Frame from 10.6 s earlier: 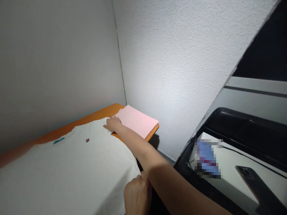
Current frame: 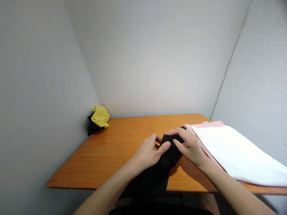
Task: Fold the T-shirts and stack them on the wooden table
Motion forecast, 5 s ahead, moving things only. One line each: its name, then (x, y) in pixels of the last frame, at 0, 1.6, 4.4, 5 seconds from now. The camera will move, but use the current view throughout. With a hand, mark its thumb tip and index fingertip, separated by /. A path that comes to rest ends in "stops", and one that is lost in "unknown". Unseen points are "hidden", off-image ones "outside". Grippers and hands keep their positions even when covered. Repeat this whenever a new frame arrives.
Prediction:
black T-shirt with logo: (159, 167) (142, 157) (149, 154) (152, 151)
left hand: (168, 143)/(164, 144) (113, 114)/(110, 114) (123, 168)/(121, 172) (132, 129)/(129, 131)
right hand: (175, 139)/(169, 137) (176, 117)/(174, 115) (134, 131)/(139, 126) (136, 138)/(141, 129)

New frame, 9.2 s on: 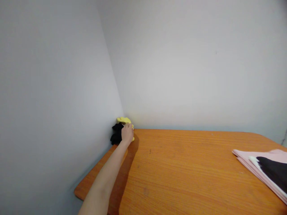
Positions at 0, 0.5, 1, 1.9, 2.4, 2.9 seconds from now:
yellow T-shirt: (126, 124) (195, 196) outside hidden outside (184, 177)
left hand: (133, 129)/(133, 127) outside (175, 198)/(166, 170) outside/(235, 206) unknown

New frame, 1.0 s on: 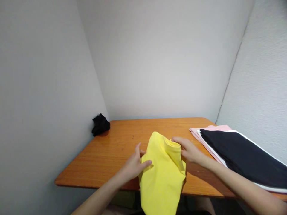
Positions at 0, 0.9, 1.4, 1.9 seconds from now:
yellow T-shirt: (162, 173) outside (167, 156) (154, 143)
left hand: (149, 160)/(143, 145) (186, 162)/(179, 149) unknown

